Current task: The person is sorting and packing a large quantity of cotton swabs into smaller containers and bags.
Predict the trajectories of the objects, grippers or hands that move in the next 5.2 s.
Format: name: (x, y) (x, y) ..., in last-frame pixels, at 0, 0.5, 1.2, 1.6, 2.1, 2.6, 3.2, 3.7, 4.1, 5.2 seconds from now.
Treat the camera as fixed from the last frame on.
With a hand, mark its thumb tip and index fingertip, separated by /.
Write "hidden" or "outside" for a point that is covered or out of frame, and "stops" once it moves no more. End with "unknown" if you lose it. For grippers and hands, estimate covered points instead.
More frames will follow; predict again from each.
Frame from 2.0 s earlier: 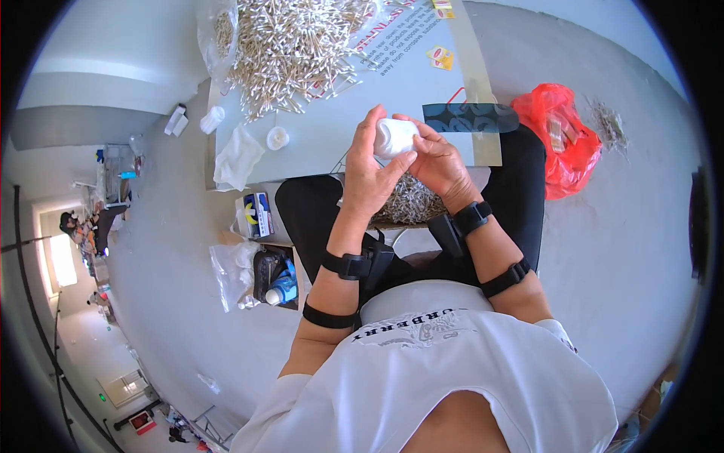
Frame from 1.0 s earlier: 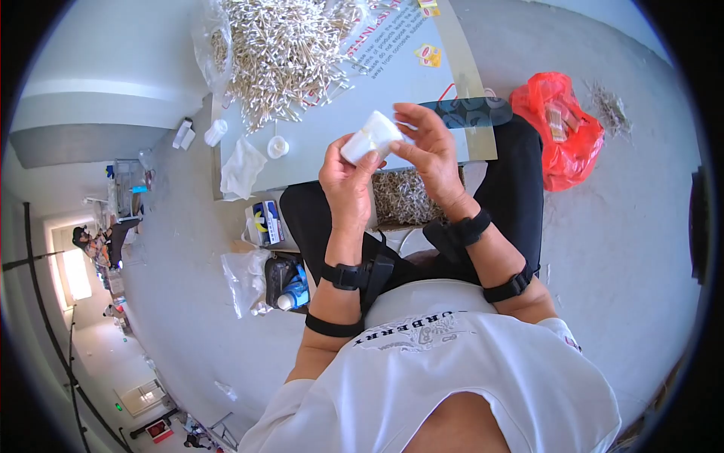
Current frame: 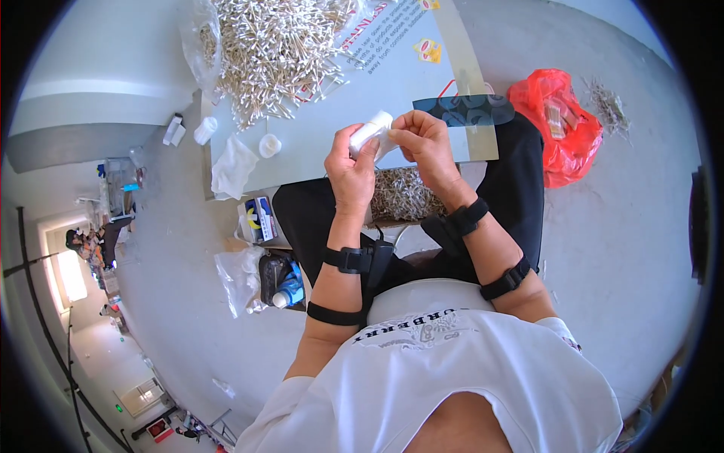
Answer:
white bundle of small plastic bags: (370, 133) (367, 135) (344, 107) (355, 114) (345, 114) (336, 113) (319, 115) stops
left hand: (374, 137)/(360, 127) (364, 135)/(362, 131) (340, 117)/(333, 104) (369, 141)/(354, 113) (354, 129)/(321, 106) (341, 128)/(307, 110) (349, 122)/(346, 122) (360, 113)/(356, 115) (311, 117)/(311, 118) (270, 281)/(270, 283)
right hand: (393, 130)/(397, 135) (384, 114)/(384, 121) (390, 112)/(392, 121) (394, 112)/(394, 119) (369, 115)/(368, 122) (360, 118)/(361, 117) (380, 111)/(376, 108) (382, 102)/(375, 99) (374, 109)/(369, 104) (391, 105)/(383, 100)

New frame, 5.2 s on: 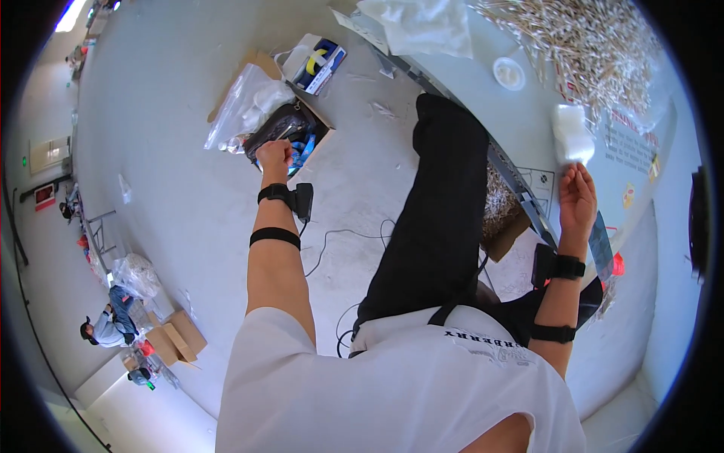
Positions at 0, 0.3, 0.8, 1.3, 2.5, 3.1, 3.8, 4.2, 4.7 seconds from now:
white bundle of small plastic bags: (572, 134) (572, 134) (572, 134) (572, 134) (578, 136) (571, 147) (579, 151) (573, 153) (578, 148)
left hand: (286, 141)/(286, 144) (277, 141)/(276, 143) (284, 119)/(284, 117) (493, 83)/(495, 47) (560, 115)/(565, 88) (560, 148)/(554, 121) (559, 144)/(567, 127) (558, 152)/(563, 138) (558, 149)/(568, 134)
right hand: (579, 176)/(578, 162) (586, 180)/(585, 170) (577, 175)/(577, 164) (569, 168)/(567, 159) (564, 165)/(562, 157) (563, 171)/(562, 164) (564, 170)/(583, 161) (560, 168)/(571, 150) (575, 153)/(578, 126)

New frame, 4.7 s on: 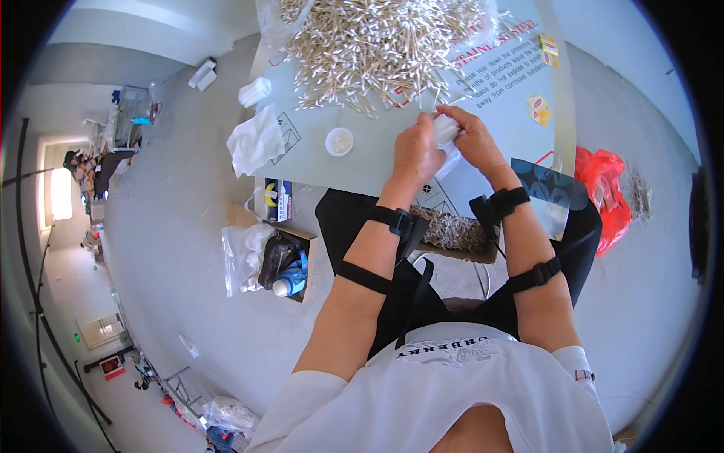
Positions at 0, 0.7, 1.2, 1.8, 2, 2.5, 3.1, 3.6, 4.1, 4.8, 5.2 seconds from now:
white bundle of small plastic bags: (445, 130) (310, 108) (311, 122) (314, 121) (313, 121) (316, 118) (315, 113) (310, 111) stops
small round white cup: (339, 142) (339, 142) (340, 142) (394, 137) stops
left hand: (435, 146)/(430, 128) (324, 116)/(308, 95) (310, 138)/(310, 118) (319, 138)/(308, 102) (321, 138)/(301, 99) (331, 134)/(305, 102) (330, 129)/(301, 95) (320, 133)/(301, 105) (312, 145)/(297, 120) (303, 139)/(300, 109) (317, 155)/(314, 147)
right hand: (456, 132)/(438, 110) (451, 140)/(448, 129) (349, 162)/(343, 124) (400, 157)/(397, 122) (402, 156)/(399, 120) (352, 174)/(341, 152) (344, 168)/(336, 137) (347, 170)/(341, 140) (363, 183)/(356, 155) (380, 194)/(374, 175) (393, 196)/(386, 177)

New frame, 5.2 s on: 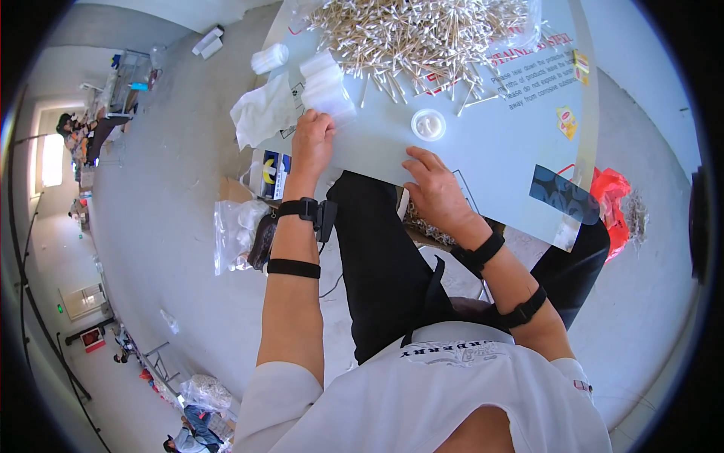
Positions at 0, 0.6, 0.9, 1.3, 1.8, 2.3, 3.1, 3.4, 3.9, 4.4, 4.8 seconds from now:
small round white cup: (428, 125) (428, 125) (428, 125) (428, 125) (428, 125) (428, 125) (368, 110) (361, 114) (369, 116) stops
single clear plastic bag: hidden hidden (298, 98) (300, 71) (286, 67) (426, 164) (488, 200) (499, 208) (510, 218) (512, 232) (526, 238)
left hand: (331, 134)/(329, 125) (328, 132)/(323, 124) (301, 108)/(297, 105) (301, 78)/(303, 78) (285, 83)/(285, 80) (411, 163)/(412, 157) (370, 128)/(369, 114) (364, 119)/(363, 114) (431, 135)/(425, 133) (501, 224)/(495, 225) (525, 239)/(518, 239)
right hand: (412, 187)/(408, 166) (412, 185)/(408, 167) (360, 142)/(358, 113) (329, 121)/(341, 86) (353, 112)/(357, 82) (434, 171)/(431, 149) (505, 197)/(499, 200) (514, 205)/(507, 207) (526, 212)/(519, 218) (530, 227)/(532, 228) (532, 235)/(525, 247)

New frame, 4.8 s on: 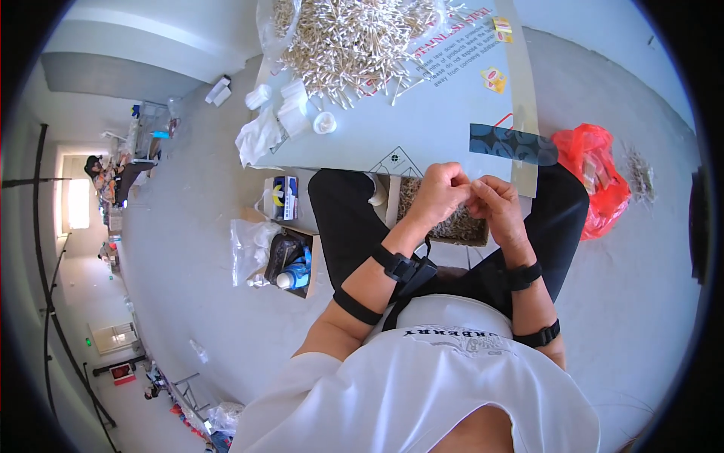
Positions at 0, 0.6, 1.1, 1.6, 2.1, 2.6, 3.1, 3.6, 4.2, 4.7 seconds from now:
single clear plastic bag: (472, 188) (483, 198) (495, 191) (520, 159) (574, 156) (562, 156) (565, 155) (560, 154) (536, 152) (547, 155)
left hand: (473, 189)/(465, 191) (483, 185)/(473, 192) (488, 182)/(478, 185) (518, 154)/(521, 143) (561, 137)/(563, 134) (552, 136)/(556, 134) (554, 138)/(557, 137) (544, 133)/(545, 132) (520, 127)/(518, 125) (458, 143)/(456, 137)
right hand: (476, 182)/(472, 195) (488, 183)/(490, 198) (510, 182)/(514, 200) (523, 183)/(515, 186) (565, 156)/(562, 162) (555, 159)/(552, 164) (558, 161)/(554, 167) (544, 158)/(543, 163) (513, 155)/(520, 161) (551, 179)/(560, 173)

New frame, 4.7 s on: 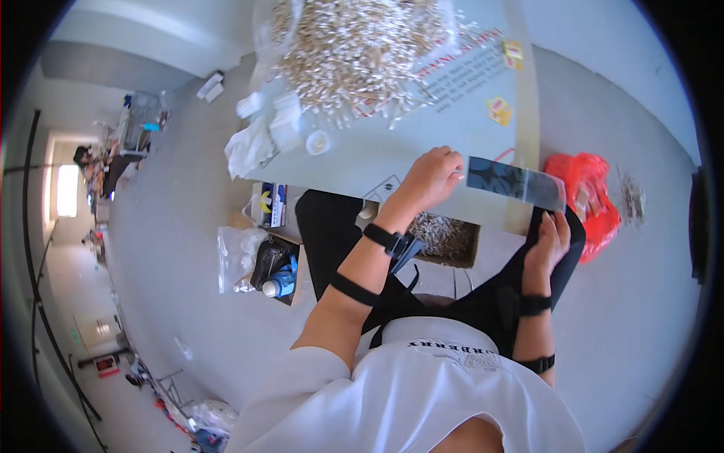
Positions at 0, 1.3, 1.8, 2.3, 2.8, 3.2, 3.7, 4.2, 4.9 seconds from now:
white roll of small plastic bags: (250, 104) (230, 136) (224, 242) (288, 220) (385, 237) (399, 239) (388, 218) (391, 225) (401, 222)
left hand: (458, 176)/(457, 169) (246, 149)/(233, 139) (251, 246)/(228, 226) (326, 231)/(289, 199) (419, 248)/(390, 212) (415, 246)/(406, 216) (409, 226)/(380, 190) (406, 225)/(388, 201) (419, 230)/(396, 199)
right hand: (546, 215)/(556, 209) (499, 230)/(498, 231) (481, 233)/(479, 231) (439, 261)/(440, 251) (418, 235)/(392, 216) (416, 229)/(398, 209) (418, 230)/(419, 212) (415, 226)/(414, 230) (428, 225)/(426, 224)

